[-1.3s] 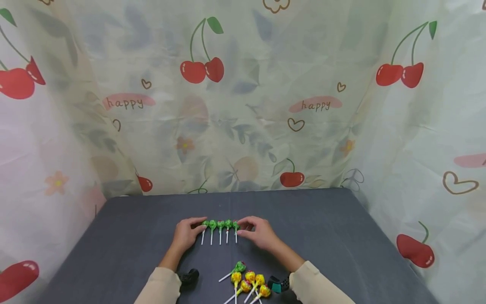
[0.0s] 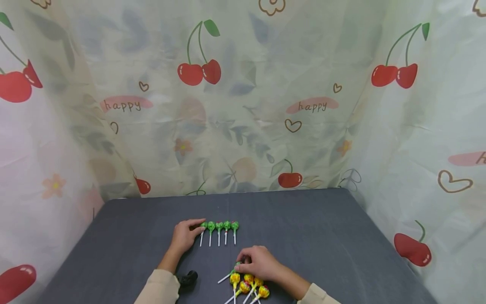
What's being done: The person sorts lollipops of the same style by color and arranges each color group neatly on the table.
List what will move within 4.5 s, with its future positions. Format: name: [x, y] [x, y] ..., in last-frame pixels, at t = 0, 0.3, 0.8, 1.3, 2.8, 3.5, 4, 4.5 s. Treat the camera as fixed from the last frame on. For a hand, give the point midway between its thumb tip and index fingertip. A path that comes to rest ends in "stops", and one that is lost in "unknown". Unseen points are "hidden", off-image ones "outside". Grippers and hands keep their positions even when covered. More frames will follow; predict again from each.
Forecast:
green lollipop: [234, 271] [234, 270] [241, 258] [249, 244] [245, 231] stops
right hand: [236, 263] [238, 263] [243, 251] [247, 234] [243, 220] stops

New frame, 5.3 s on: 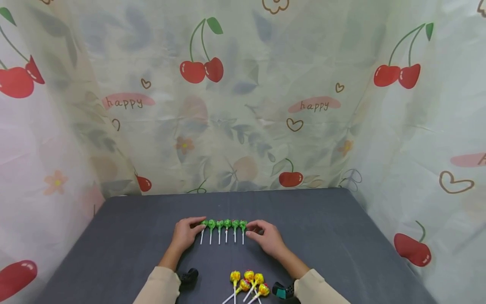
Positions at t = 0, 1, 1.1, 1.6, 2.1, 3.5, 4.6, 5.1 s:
yellow lollipop: [235, 281] [234, 281] [234, 281] [234, 282] [236, 266] [268, 226] stops
right hand: [246, 227] [232, 268] [232, 269] [233, 273] [236, 256] [264, 218] stops

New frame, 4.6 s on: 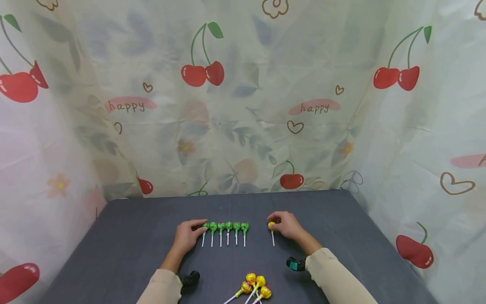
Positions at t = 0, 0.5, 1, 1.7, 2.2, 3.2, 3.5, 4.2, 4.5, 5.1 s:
right hand: [268, 221] [267, 220] [268, 220] [268, 221] [269, 220] [263, 226] [253, 243] [247, 272] [249, 275] [252, 263]

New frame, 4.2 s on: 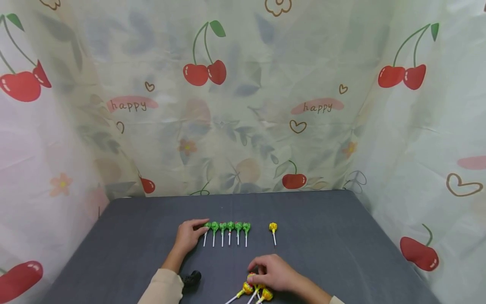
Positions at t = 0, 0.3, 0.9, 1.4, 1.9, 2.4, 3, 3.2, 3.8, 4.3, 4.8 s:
yellow lollipop: [253, 280] [254, 283] [256, 273] [262, 241] [272, 219] [280, 218] [283, 229] stops
right hand: [248, 272] [250, 275] [253, 264] [258, 232] [269, 210] [277, 210] [280, 222] stops

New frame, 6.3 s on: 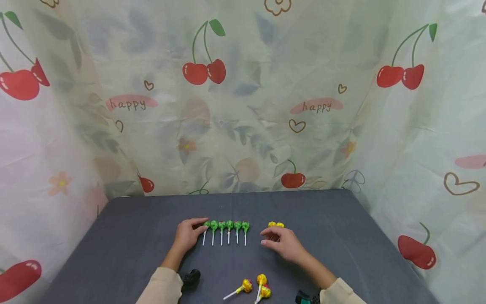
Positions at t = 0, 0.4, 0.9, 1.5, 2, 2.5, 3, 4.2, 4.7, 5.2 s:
yellow lollipop: [260, 284] [260, 284] [258, 285] [256, 286] [256, 274] [249, 263] [246, 264] [265, 242] [281, 230] [289, 229]
right hand: [260, 236] [254, 257] [253, 265] [251, 271] [253, 260] [252, 254] [246, 260] [263, 237] [278, 220] [284, 221]

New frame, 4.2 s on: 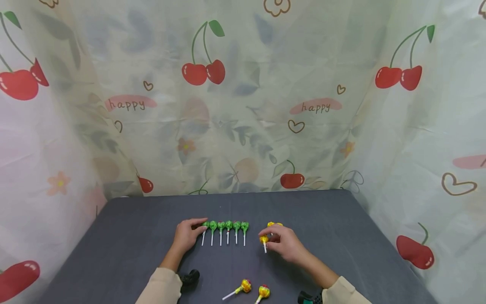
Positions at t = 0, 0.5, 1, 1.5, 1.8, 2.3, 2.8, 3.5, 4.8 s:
yellow lollipop: [264, 242] [280, 230] [288, 229] stops
right hand: [262, 237] [277, 220] [283, 221] [284, 223] [284, 223] [284, 223] [285, 223] [286, 218] [259, 263]

